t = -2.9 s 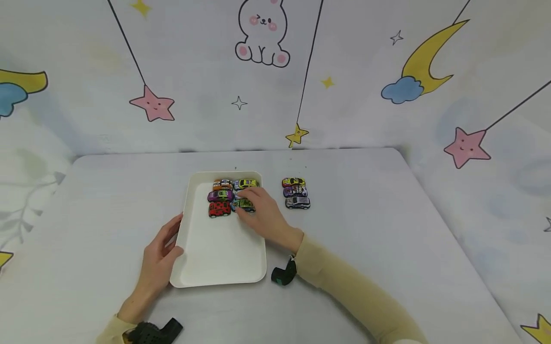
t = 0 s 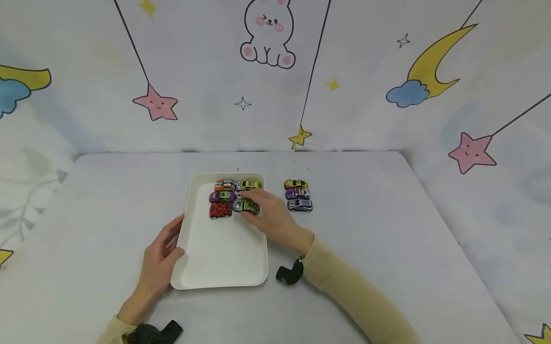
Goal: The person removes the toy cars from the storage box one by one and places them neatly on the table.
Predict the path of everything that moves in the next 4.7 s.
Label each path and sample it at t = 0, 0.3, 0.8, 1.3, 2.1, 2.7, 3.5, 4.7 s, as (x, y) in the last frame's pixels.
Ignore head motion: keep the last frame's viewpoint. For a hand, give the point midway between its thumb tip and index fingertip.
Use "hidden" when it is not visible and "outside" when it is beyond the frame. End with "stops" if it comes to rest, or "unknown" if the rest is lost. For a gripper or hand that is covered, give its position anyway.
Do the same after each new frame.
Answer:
green and blue toy car: (246, 205) (262, 201) (292, 194) (313, 184) (321, 187) stops
right hand: (241, 206) (258, 202) (289, 194) (310, 184) (318, 185) (322, 185) (324, 184) (268, 202)

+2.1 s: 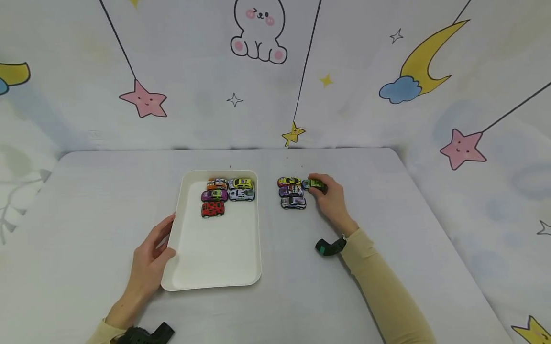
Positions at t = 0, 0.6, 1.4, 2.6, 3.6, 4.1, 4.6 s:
right hand: (311, 182) (316, 182) (317, 181) (261, 200) (237, 194) (237, 198) (238, 199)

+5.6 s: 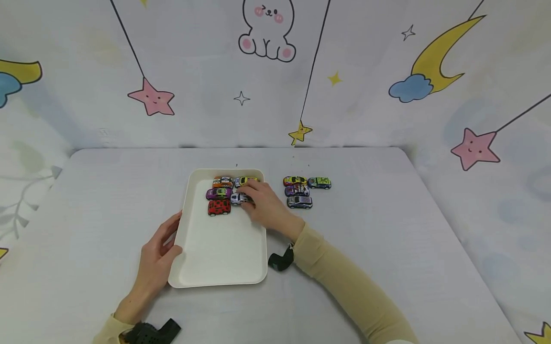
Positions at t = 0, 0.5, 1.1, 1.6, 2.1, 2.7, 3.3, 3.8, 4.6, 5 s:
white and pale blue toy car: (241, 199) (242, 199) (242, 200) (241, 201) (251, 199) (277, 199) (296, 196) (317, 191) (322, 193) (321, 193)
right hand: (240, 199) (240, 200) (240, 200) (240, 202) (252, 201) (279, 199) (299, 196) (320, 191) (324, 193) (325, 194)

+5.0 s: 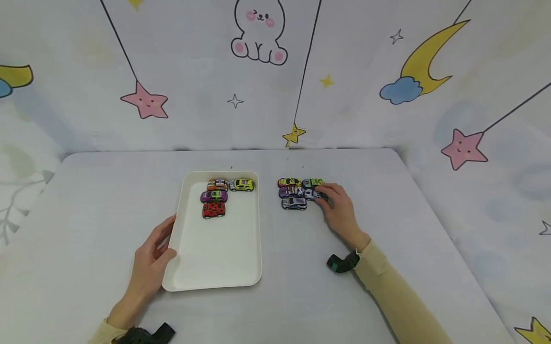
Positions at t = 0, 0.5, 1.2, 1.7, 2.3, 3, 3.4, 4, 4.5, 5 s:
yellow and white toy car: (242, 184) (242, 184) (242, 184) (242, 184) (242, 184) (242, 184) (236, 186) (236, 192) stops
right hand: (319, 195) (320, 194) (322, 192) (318, 191) (259, 209) (235, 184) (237, 184) (235, 192) stops

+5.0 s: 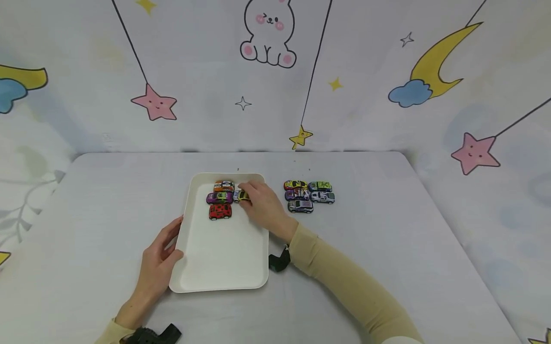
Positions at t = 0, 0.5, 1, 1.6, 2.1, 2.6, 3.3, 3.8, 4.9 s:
yellow and white toy car: (242, 195) (242, 194) (245, 192) (264, 205) (286, 206) (317, 206) (325, 206) stops
right hand: (240, 195) (239, 194) (240, 192) (261, 205) (284, 206) (317, 207) (325, 207) stops

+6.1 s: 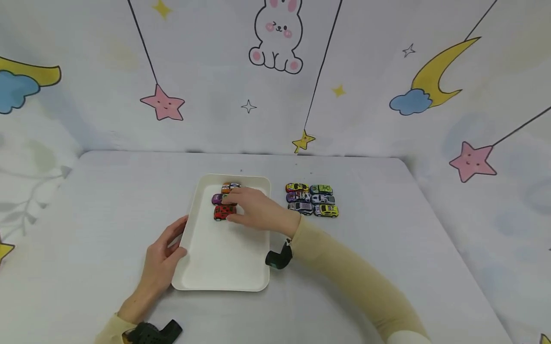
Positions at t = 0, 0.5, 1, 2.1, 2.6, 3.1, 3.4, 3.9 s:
red toy car: (225, 212) (228, 213) (249, 213) (264, 206) (288, 204) (315, 195) (332, 189) (346, 189)
right hand: (226, 213) (228, 214) (247, 212) (264, 206) (289, 206) (316, 197) (334, 191) (348, 188)

